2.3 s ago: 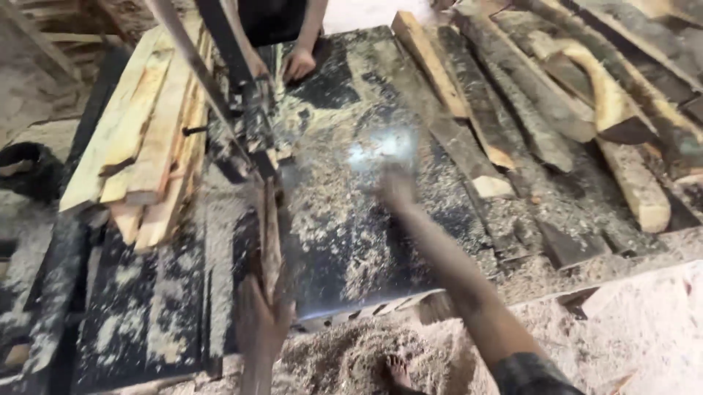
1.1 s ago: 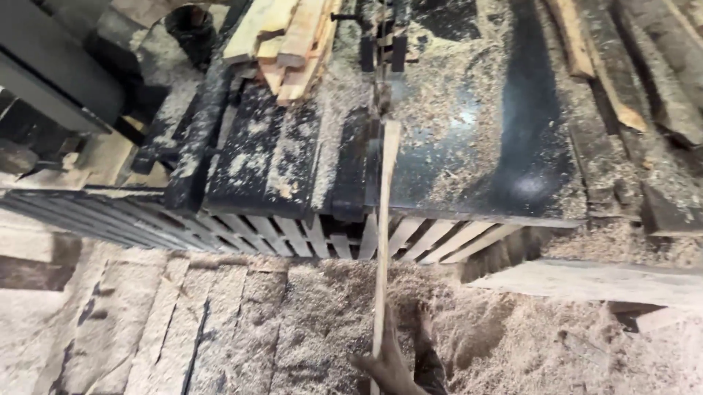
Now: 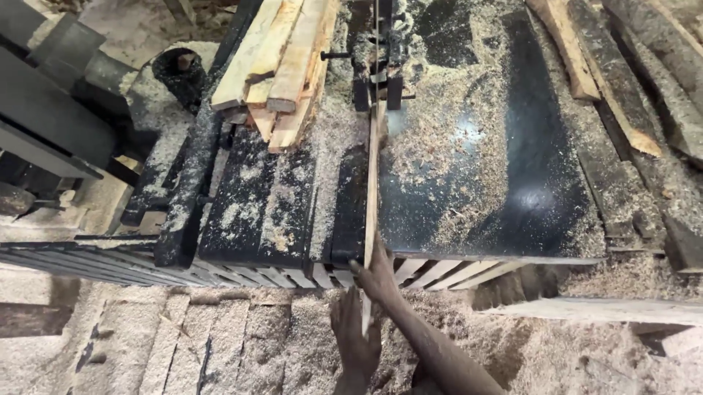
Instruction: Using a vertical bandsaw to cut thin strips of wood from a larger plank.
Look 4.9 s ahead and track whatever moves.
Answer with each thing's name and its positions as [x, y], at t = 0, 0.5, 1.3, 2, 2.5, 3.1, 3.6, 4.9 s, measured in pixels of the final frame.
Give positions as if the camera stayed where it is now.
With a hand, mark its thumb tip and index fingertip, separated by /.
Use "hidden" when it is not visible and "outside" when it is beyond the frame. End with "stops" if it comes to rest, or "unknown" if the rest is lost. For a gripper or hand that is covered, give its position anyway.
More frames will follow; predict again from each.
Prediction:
pale plank with grey weathered face: [372, 197] [373, 151] [353, 156] hidden hidden [272, 43] stops
thin bark-faced slab with orange tip: [610, 82] [610, 82] [588, 69] [450, 282] [365, 248] [370, 180] [373, 167] [348, 188]
thick orange-brown wood piece: [566, 47] [566, 47] [566, 47] [566, 47] [566, 47] [566, 47] [566, 47] [543, 37]
left hand: [370, 324]/[352, 290] [378, 215]/[356, 189] [377, 286]/[339, 262] outside/[424, 386] unknown
right hand: [352, 266]/[381, 231] [383, 216]/[390, 201] [563, 143]/[597, 128] outside/[431, 345] [349, 311]/[382, 256] [359, 227]/[388, 200] [374, 230]/[386, 214] [532, 99]/[557, 91]

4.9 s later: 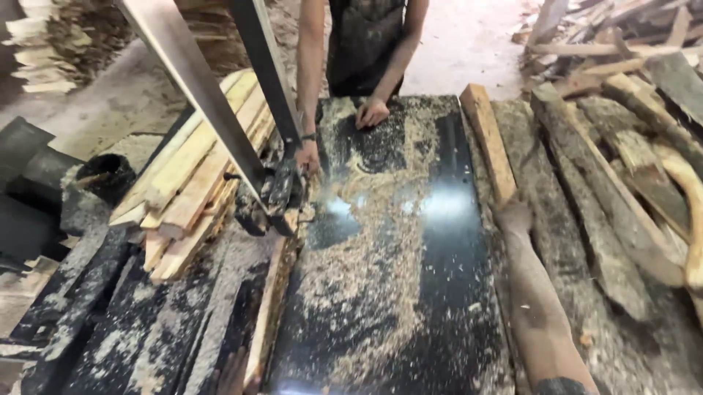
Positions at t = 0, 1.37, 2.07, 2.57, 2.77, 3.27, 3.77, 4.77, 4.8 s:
thin bark-faced slab with orange tip: [269, 302] [248, 141] stops
thick orange-brown wood piece: [489, 143] outside [252, 263] outside [252, 380] [218, 310] outside [256, 318] [256, 315]
left hand: [260, 370]/[248, 348] outside [315, 319]/[333, 301] outside outside [255, 368]/[216, 319] outside outside outside
right hand: [485, 201]/[512, 193] outside [303, 392]/[326, 331] outside outside outside outside [269, 361]/[312, 332] [269, 355]/[311, 328]

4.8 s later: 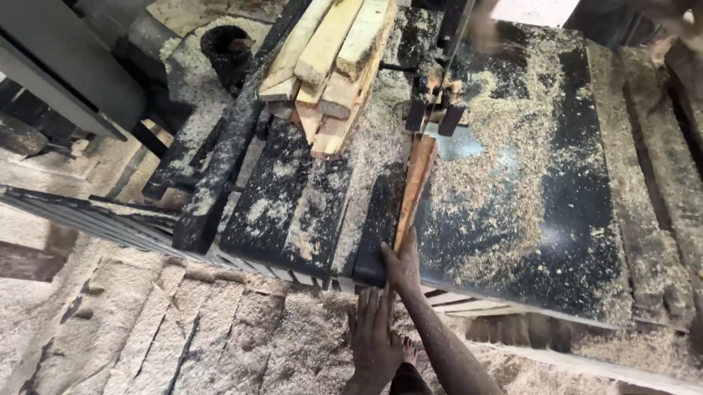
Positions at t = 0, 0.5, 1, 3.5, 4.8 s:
thick orange-brown wood piece: [414, 192] [415, 173] [422, 171] [309, 20] [309, 20]
long tan plank with grey face: hidden hidden [697, 179] [402, 244] [414, 181]
left hand: [396, 328]/[378, 289] [407, 290]/[386, 250] [408, 257]/[399, 221] outside/[368, 370] [400, 250]/[379, 214]
right hand: [381, 242]/[417, 226] [399, 220]/[407, 216] [408, 230]/[410, 219] [376, 268]/[400, 247] [415, 200]/[429, 180]

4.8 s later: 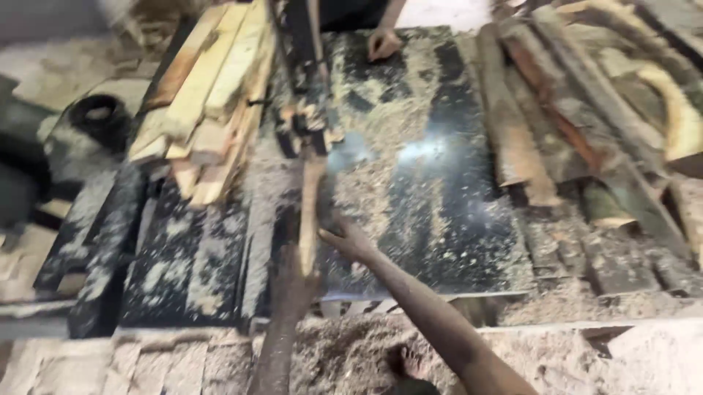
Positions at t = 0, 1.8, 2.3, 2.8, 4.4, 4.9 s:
long tan plank with grey face: [311, 208] hidden [199, 89] [199, 89] hidden hidden
long brown slab with flared end: [503, 110] [277, 335] [299, 265] [283, 257] [335, 221] hidden
wavy reddish slab with bark: [571, 126] [571, 126] [571, 126] [571, 126] [604, 159] [419, 392]
right hand: [327, 224]/[338, 201] [291, 345]/[334, 297] [298, 290]/[335, 253] [310, 277]/[332, 254] [553, 246]/[559, 249] outside

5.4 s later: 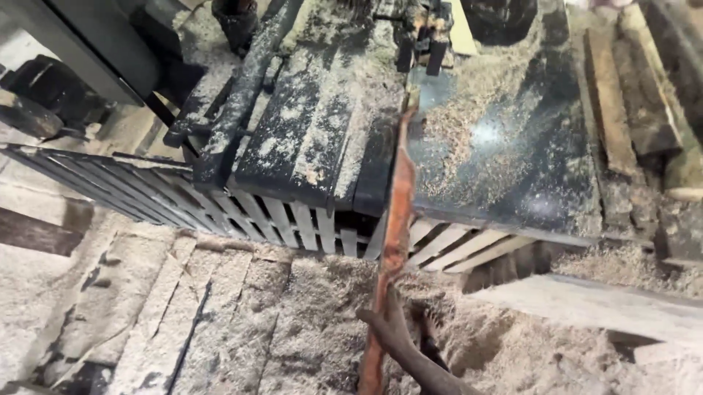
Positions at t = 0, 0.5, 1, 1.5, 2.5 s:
wavy reddish slab with bark: [395, 236] [402, 177] [405, 151] [408, 133] [418, 110]
left hand: [383, 323]/[380, 309] [407, 294]/[400, 288] [380, 305]/[372, 279] [391, 271]/[374, 233] [405, 197]/[388, 157]
right hand: [360, 312]/[397, 282] [376, 216]/[401, 206] [382, 173]/[405, 165] [381, 233]/[406, 215] [398, 154]/[409, 144]

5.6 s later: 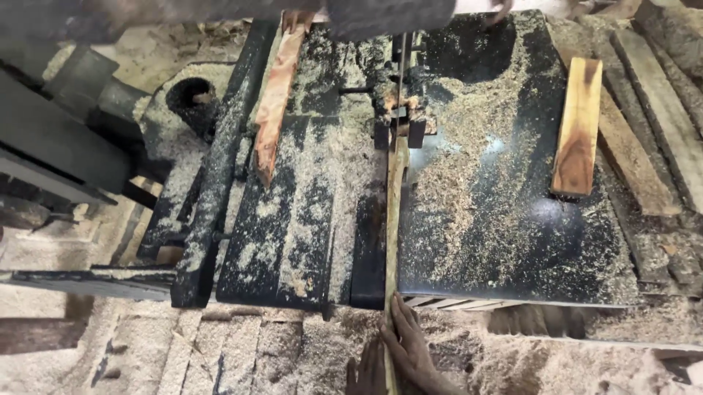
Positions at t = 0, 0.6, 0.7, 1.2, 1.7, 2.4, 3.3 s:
yellow-green slab with bark: [393, 236] [395, 205] [392, 203] [404, 197] [401, 180] stops
short yellow board with dark heartwood: [578, 126] [578, 126] [578, 126] [578, 126] [535, 210] [394, 285] [388, 199]
right hand: [387, 324]/[400, 295] [394, 297]/[396, 258] [393, 284]/[395, 249] [461, 194]/[470, 179] [495, 280]/[531, 254] [376, 327]/[405, 291] [381, 241]/[401, 220]

